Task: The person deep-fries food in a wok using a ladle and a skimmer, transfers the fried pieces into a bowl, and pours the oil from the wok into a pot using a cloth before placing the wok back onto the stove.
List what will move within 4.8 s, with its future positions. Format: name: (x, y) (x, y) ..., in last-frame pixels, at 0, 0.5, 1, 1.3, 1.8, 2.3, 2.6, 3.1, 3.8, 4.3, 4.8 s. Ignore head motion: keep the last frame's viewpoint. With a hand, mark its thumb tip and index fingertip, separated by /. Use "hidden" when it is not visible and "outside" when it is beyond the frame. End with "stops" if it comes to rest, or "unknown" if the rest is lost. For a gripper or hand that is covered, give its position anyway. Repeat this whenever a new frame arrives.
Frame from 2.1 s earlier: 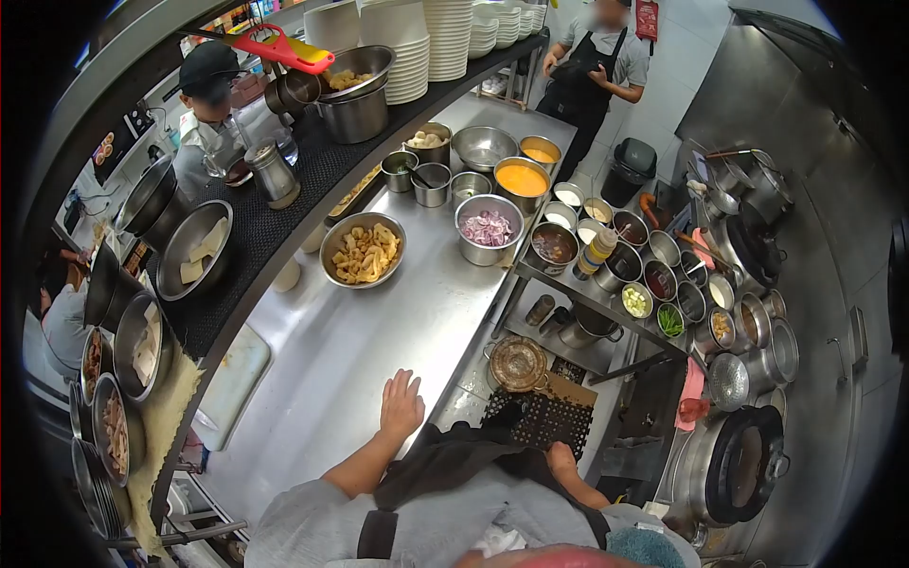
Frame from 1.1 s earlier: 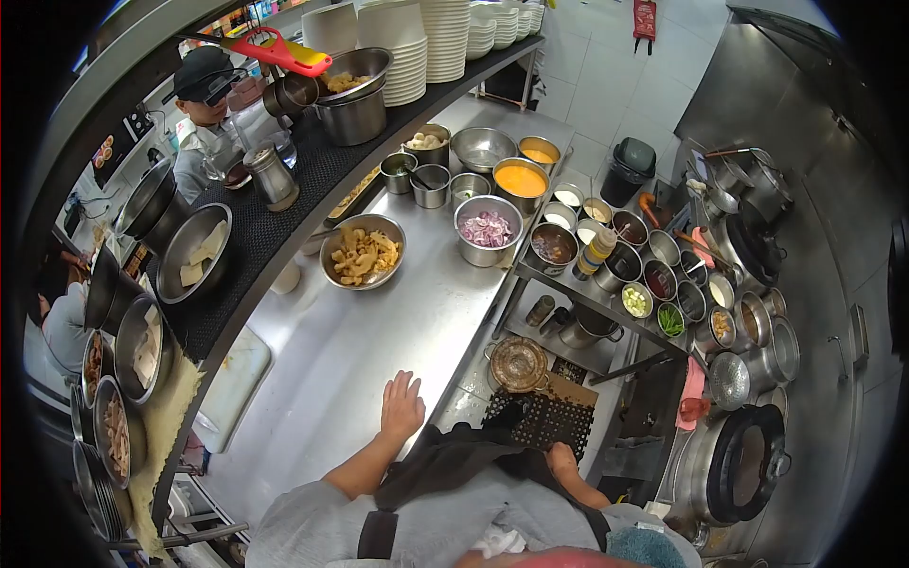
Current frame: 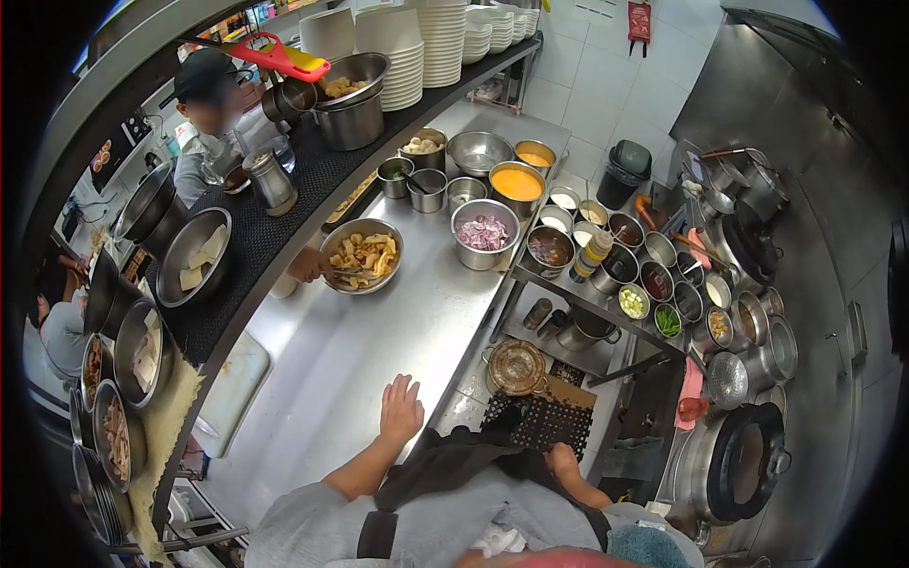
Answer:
right hand: (545, 453)/(548, 455) (543, 452)/(548, 455) (543, 454)/(547, 455) (543, 454)/(546, 455) (544, 454)/(546, 455) (543, 453)/(547, 456) (543, 452)/(546, 452) (544, 452)/(545, 450) (539, 450)/(542, 448) (540, 457)/(544, 454) (532, 437)/(536, 434)

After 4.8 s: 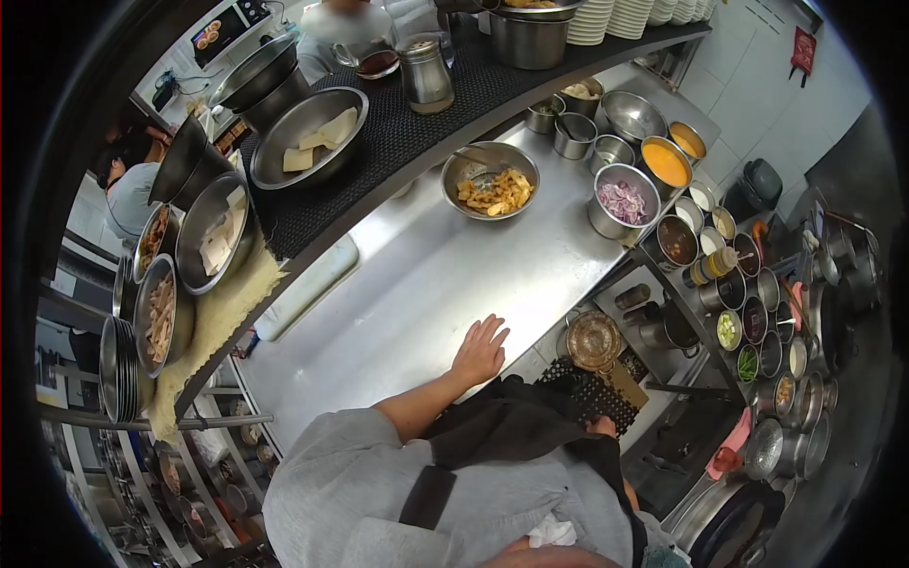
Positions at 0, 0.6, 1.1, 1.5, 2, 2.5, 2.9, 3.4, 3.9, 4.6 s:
right hand: (590, 422)/(593, 420) (597, 429)/(599, 428) (599, 426)/(601, 425) (595, 429)/(597, 430) (597, 430)/(600, 431) (597, 430)/(599, 432) (599, 427)/(600, 428) (597, 430)/(599, 429) (594, 441)/(595, 441) (598, 435)/(599, 435)

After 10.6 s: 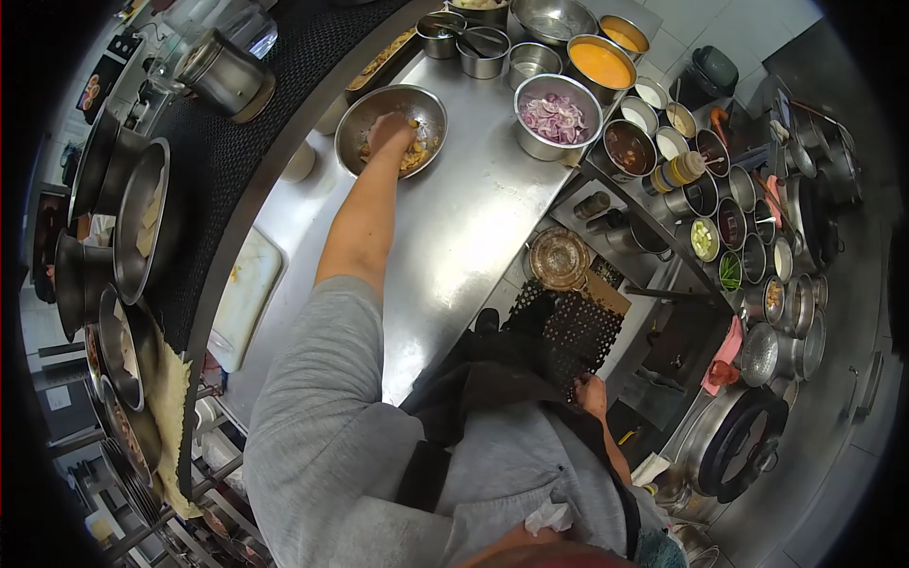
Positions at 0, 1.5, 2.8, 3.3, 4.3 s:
large fine-mesh skimmer with wire handle: hidden (698, 565) (698, 565) (721, 559) (756, 454)
golden piece of fried food: (413, 126) outside hidden hidden hidden
left hand: (409, 129)/(401, 126) outside (730, 473)/(724, 464) (665, 376)/(655, 370) (609, 339)/(604, 335)
right hand: (577, 381)/(579, 381) (586, 446)/(583, 441) outside (708, 545)/(704, 549) (726, 482)/(725, 481)

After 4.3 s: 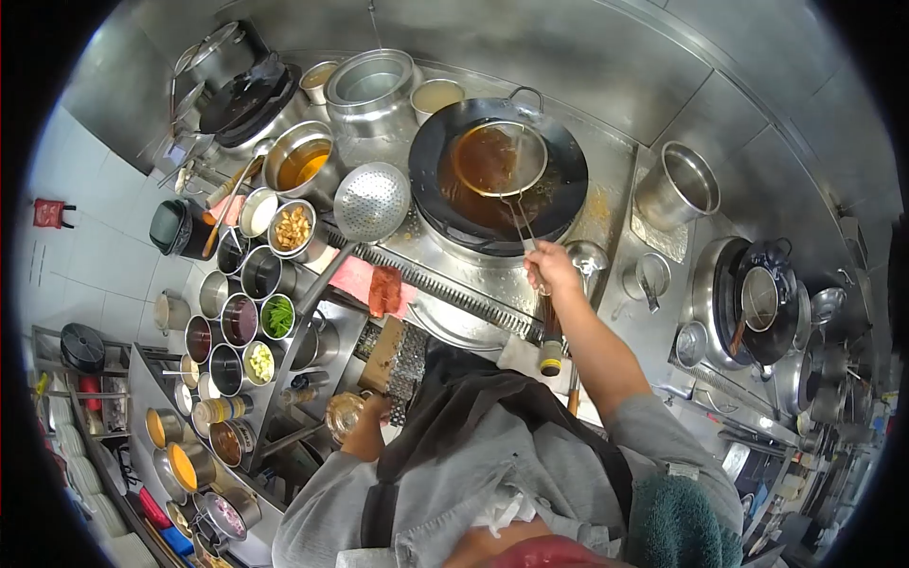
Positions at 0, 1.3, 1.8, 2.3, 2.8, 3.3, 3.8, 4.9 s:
large black wok: (497, 170) (497, 170) (497, 170) (498, 173) (501, 174) (495, 177) (515, 189) (743, 233)
long steel ladle with wooden handle: (582, 295) (582, 295) (582, 295) (584, 325) (636, 233) (562, 130) (599, 147) (818, 232)
large fine-mesh skimmer with wire handle: (501, 162) (706, 160) (694, 169) stops
small red-orange cloth: (385, 290) (393, 301) (399, 275) (457, 240) (455, 240) (442, 238) (459, 246) (706, 234)
left hand: (394, 404)/(392, 407) (385, 296)/(396, 285) (405, 260)/(405, 254) (462, 223)/(463, 226) (456, 233)/(457, 220) (442, 234)/(446, 221) (459, 241)/(461, 227) (711, 225)/(713, 220)
right hand: (527, 253)/(526, 254) (685, 251)/(681, 246) (699, 343)/(685, 343) (569, 407)/(580, 400) (587, 339)/(596, 331) (586, 191)/(592, 169) (639, 223)/(640, 197) (828, 321)/(834, 293)

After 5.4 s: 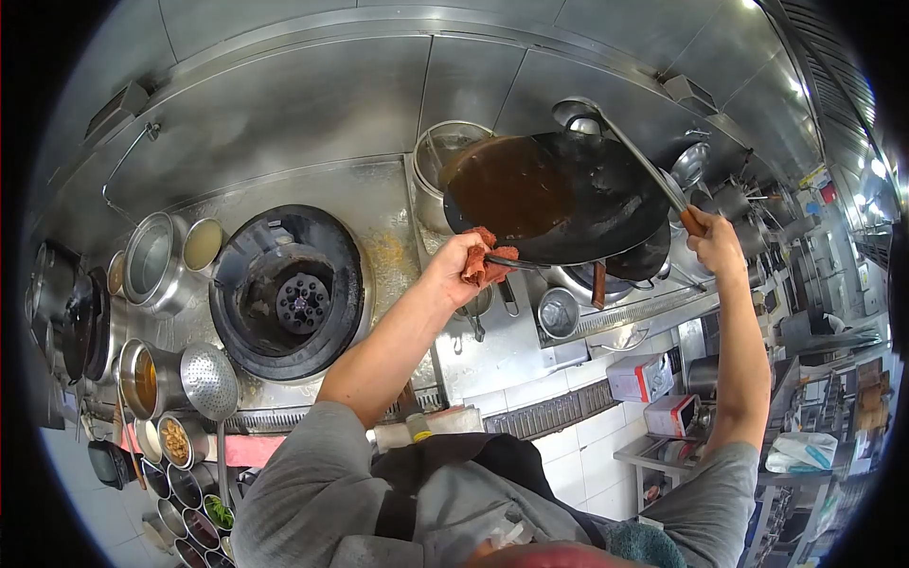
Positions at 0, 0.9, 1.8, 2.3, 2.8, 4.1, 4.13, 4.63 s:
large black wok: (554, 199) (547, 174) (572, 217) (636, 312) (701, 409) (715, 394) (715, 394) (726, 400)
long steel ladle with wooden handle: (635, 152) (615, 122) (679, 179) (629, 495) (576, 548) (656, 498) (652, 499) (658, 503)
small red-orange cloth: (486, 257) (486, 241) (496, 283) (536, 352) (647, 433) (695, 394) (696, 395) (716, 402)
left hand: (486, 248)/(492, 238) (485, 228)/(490, 222) (497, 272)/(501, 262) (547, 345)/(558, 332) (654, 431)/(660, 420) (697, 394)/(698, 391) (698, 394)/(699, 391) (721, 396)/(719, 401)
right hand: (693, 243)/(691, 210) (677, 185)/(668, 155) (681, 270)/(691, 242) (572, 520)/(573, 521) (538, 566)/(534, 567) (654, 514)/(647, 521) (650, 515)/(643, 522) (657, 514)/(650, 518)

